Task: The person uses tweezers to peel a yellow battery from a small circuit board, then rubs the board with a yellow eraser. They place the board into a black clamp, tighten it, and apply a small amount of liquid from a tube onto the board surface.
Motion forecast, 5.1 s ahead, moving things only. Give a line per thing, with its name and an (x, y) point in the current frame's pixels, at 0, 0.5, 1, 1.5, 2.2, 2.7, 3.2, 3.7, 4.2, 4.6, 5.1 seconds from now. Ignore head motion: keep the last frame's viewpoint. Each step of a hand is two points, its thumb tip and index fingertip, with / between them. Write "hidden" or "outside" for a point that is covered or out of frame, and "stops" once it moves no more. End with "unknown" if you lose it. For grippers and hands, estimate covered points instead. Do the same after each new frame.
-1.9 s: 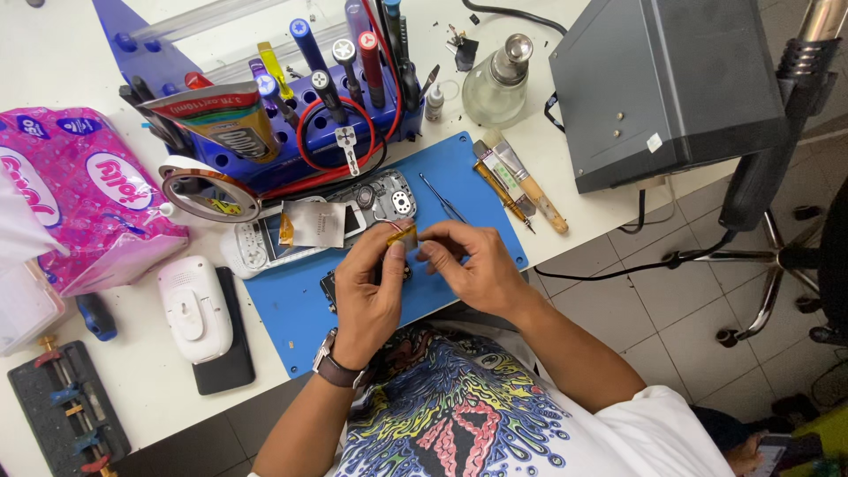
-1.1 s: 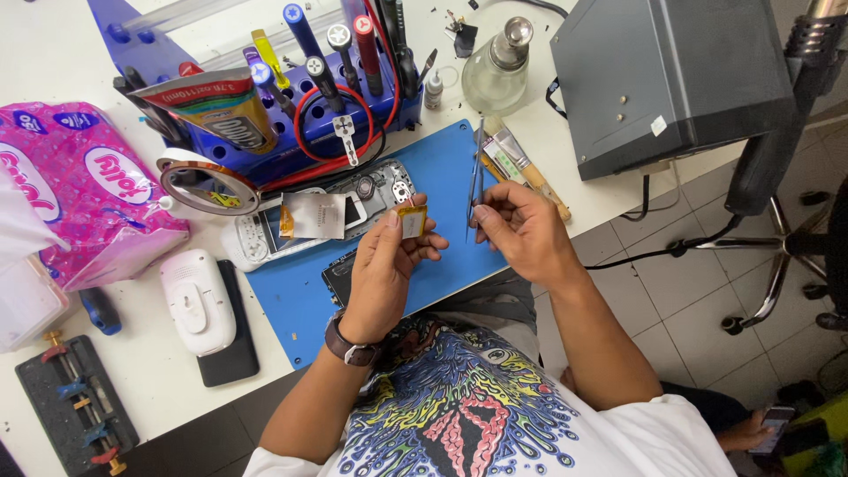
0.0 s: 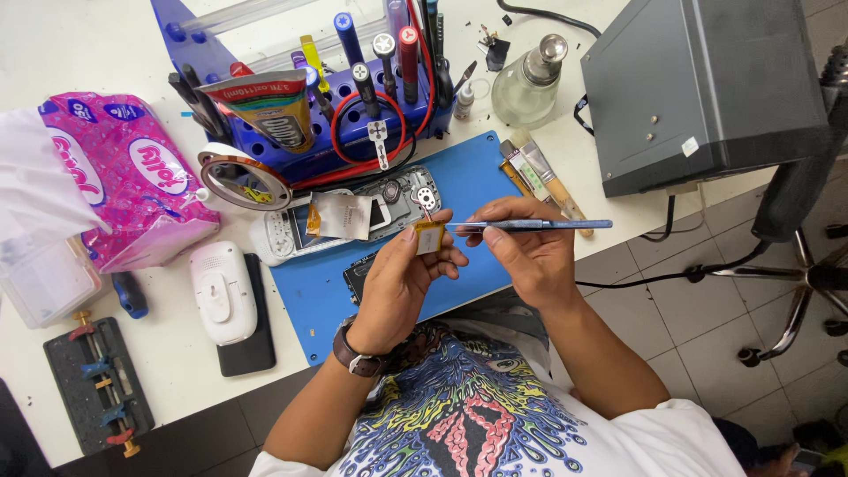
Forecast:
small silver battery with yellow edges and wires: (429, 237) (405, 232) (403, 234) (410, 230) (414, 231) (408, 233) (414, 236) (414, 239) (413, 245) (387, 251) (334, 271)
blue metal tweezers: (527, 225) (515, 219) (513, 219) (516, 216) (521, 223) (509, 222) (508, 218) (503, 219) (503, 218) (478, 219) (419, 234)
left hand: (407, 229)/(446, 212) (417, 241)/(411, 204) (419, 244)/(396, 204) (409, 242)/(416, 214) (416, 240)/(418, 208) (416, 241)/(423, 204) (422, 243)/(431, 208) (423, 246)/(433, 213) (426, 254)/(433, 217) (401, 264)/(404, 221) (349, 280)/(349, 239)
right hand: (486, 228)/(490, 216) (476, 226)/(476, 216) (478, 227)/(481, 220) (488, 220)/(486, 216) (489, 227)/(482, 213) (474, 228)/(476, 214) (472, 224)/(474, 215) (471, 226)/(472, 221) (473, 222)/(470, 222) (453, 223)/(450, 225) (399, 240)/(399, 236)

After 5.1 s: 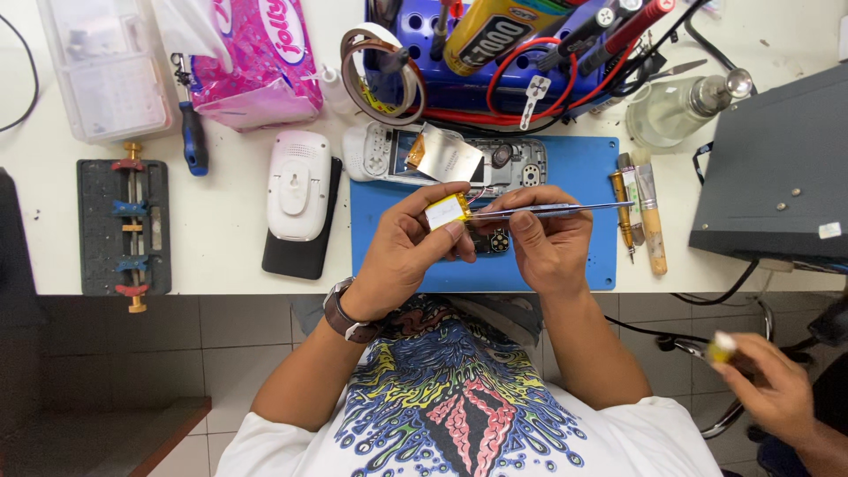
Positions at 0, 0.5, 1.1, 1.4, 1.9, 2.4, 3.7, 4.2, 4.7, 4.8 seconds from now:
small silver battery with yellow edges and wires: (447, 212) (415, 216) (438, 213) (456, 220) (479, 239) (467, 230) (465, 221) (469, 218) (456, 207) (447, 202)
blue metal tweezers: (550, 209) (522, 194) (547, 197) (569, 193) (607, 191) (574, 202) (565, 188) stops
left hand: (462, 226)/(472, 186) (429, 230)/(437, 187) (451, 229)/(458, 185) (468, 238)/(477, 195) (476, 251)/(488, 178) (470, 242)/(488, 205) (469, 231)/(484, 199) (469, 223)/(484, 199) (463, 219)/(469, 190) (456, 213)/(457, 187)
right hand: (518, 207)/(513, 203) (485, 198)/(480, 198) (515, 193)/(507, 193) (529, 190)/(523, 189) (567, 182)/(559, 185) (537, 206)/(530, 194) (532, 187)/(518, 194) (535, 176)/(521, 190) (538, 178)/(524, 192) (534, 181)/(522, 198)

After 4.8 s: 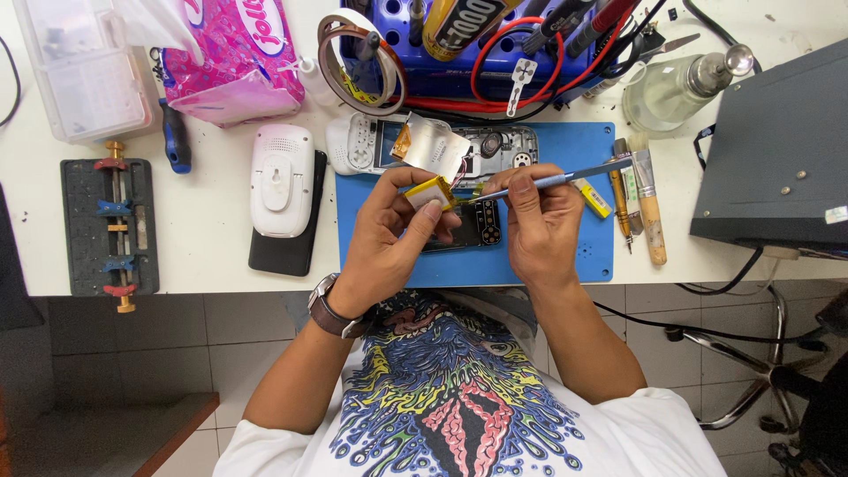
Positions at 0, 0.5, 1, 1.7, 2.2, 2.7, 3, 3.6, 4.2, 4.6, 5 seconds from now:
small silver battery with yellow edges and wires: (429, 196) (421, 187) (430, 193) (458, 232) (458, 222) (454, 217) (449, 211) (429, 212) (434, 222) (436, 228) (430, 220)
blue metal tweezers: (551, 180) (564, 200) (560, 208) (617, 150) (608, 180) (593, 198) (613, 176) (646, 162) (507, 222) (507, 222) (504, 212)
strip of translucent yellow tape: (470, 195) (465, 205) (465, 217) (501, 181) (504, 184) (501, 191) (502, 187) (482, 189) hidden hidden hidden
left hand: (438, 207)/(440, 180) (423, 196)/(420, 176) (436, 200)/(433, 181) (460, 234)/(473, 223) (457, 229)/(472, 211) (451, 220)/(465, 203) (449, 218)/(461, 201) (430, 214)/(446, 204) (431, 221)/(450, 215) (433, 217)/(448, 234) (423, 210)/(440, 222)
right hand: (520, 172)/(508, 189) (528, 191)/(516, 204) (527, 207)/(515, 217) (583, 143)/(565, 150) (562, 160)/(551, 174) (554, 174)/(549, 186) (584, 164)/(571, 174) (632, 153)/(610, 153) (453, 224)/(451, 215) (455, 225)/(456, 234) (450, 222)/(455, 233)

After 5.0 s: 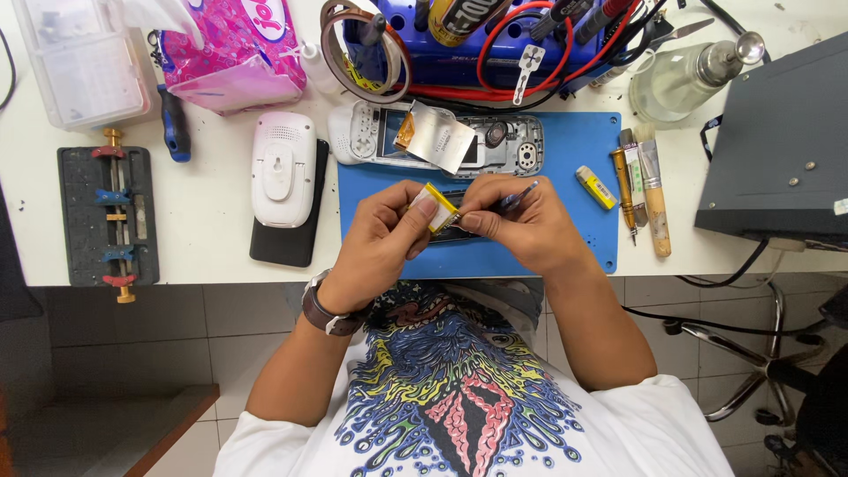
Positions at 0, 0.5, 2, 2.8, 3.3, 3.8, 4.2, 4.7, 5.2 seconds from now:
small silver battery with yellow edges and wires: (436, 209) (437, 204) (427, 197) (445, 206) (442, 213) (450, 227) (452, 221) (447, 207) (444, 199)
blue metal tweezers: (511, 201) (514, 194) (490, 187) (495, 180) (494, 177) (492, 185) (506, 183) (537, 190) (524, 169)
strip of translucent yellow tape: hidden hidden hidden hidden hidden hidden hidden (479, 194) (445, 171)
left hand: (429, 199)/(446, 212) (427, 193)/(442, 203) (434, 202)/(437, 164) (444, 213)/(448, 171) (432, 193)/(449, 192) (439, 210)/(453, 221) (449, 218)/(461, 206) (448, 216)/(454, 209) (446, 203)/(422, 144)
right hand: (456, 212)/(461, 223) (459, 204)/(461, 210) (452, 201)/(451, 207) (459, 192)/(461, 202) (456, 195)/(459, 210) (469, 211)/(478, 222) (478, 214)/(475, 218) (491, 202)/(492, 201) (471, 190)/(478, 174)

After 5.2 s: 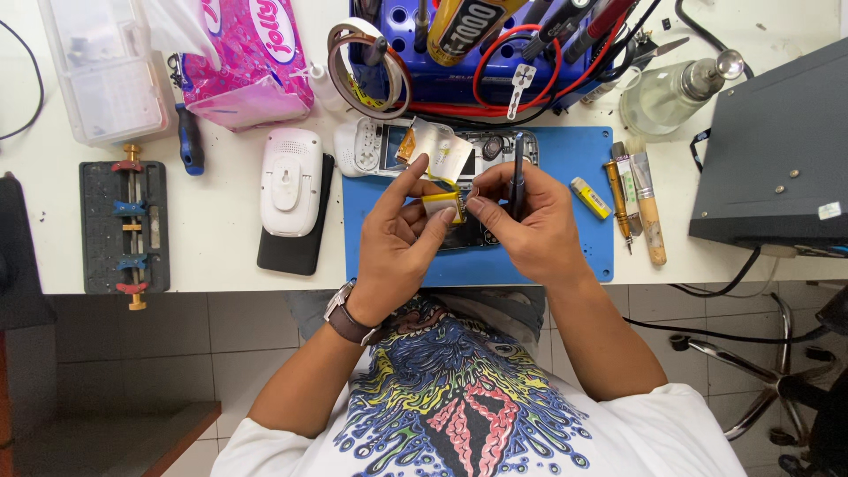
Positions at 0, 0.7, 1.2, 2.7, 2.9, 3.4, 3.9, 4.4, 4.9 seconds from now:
blue metal tweezers: (518, 179) (485, 199) (471, 220) (494, 206) (490, 208) (489, 203) (512, 178) (549, 181) (581, 173)
strip of translucent yellow tape: (444, 182) (427, 175) (432, 172) (457, 169) (456, 178) (462, 174) (468, 165) (510, 173) (559, 138)
left hand: (445, 212)/(422, 156) (443, 207)/(410, 153) (446, 207)/(410, 151) (453, 206)/(445, 178) (448, 203)/(445, 180) (442, 200)/(443, 172) (445, 205)/(437, 165) (433, 201)/(430, 164) (448, 190)/(447, 175)
right hand: (468, 200)/(475, 184) (456, 200)/(455, 208) (468, 203)/(460, 202) (464, 212)/(456, 221) (459, 214)/(452, 224) (463, 212)/(455, 222) (469, 183)/(469, 187) (498, 186)/(501, 191) (563, 166)/(557, 166)

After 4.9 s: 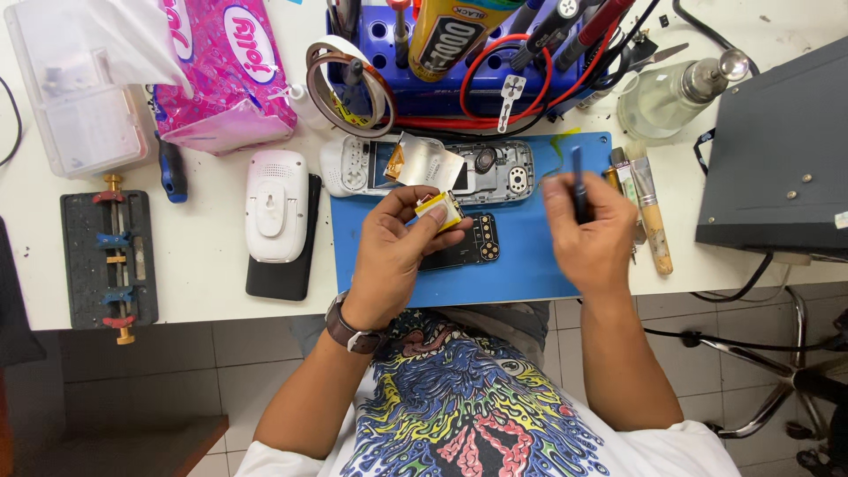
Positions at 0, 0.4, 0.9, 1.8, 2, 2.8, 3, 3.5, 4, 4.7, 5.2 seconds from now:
small silver battery with yellow edges and wires: (439, 212) (447, 216) (439, 222) (430, 224) (432, 226) (428, 226) (430, 230) (427, 221) (435, 226) (441, 213) (443, 228)
blue metal tweezers: (579, 186) (500, 193) (503, 171) (532, 217) (522, 224) (512, 241) (525, 238) (509, 211) (495, 200) (505, 209) (507, 216)
left hand: (440, 209)/(439, 191) (449, 215)/(445, 198) (443, 220)/(448, 204) (432, 216)/(432, 207) (434, 217)/(433, 208) (428, 217)/(429, 208) (429, 220)/(432, 210) (433, 223)/(431, 205) (412, 216)/(430, 206) (438, 232)/(439, 228) (419, 223)/(427, 226)
right hand: (559, 178)/(553, 178) (472, 207)/(468, 211) (473, 201)/(466, 209) (477, 213)/(500, 205) (469, 211)/(491, 209) (458, 223)/(478, 221) (471, 221)/(491, 219) (483, 216)/(468, 208) (459, 213)/(451, 215) (454, 235)/(448, 187) (459, 221)/(454, 204)

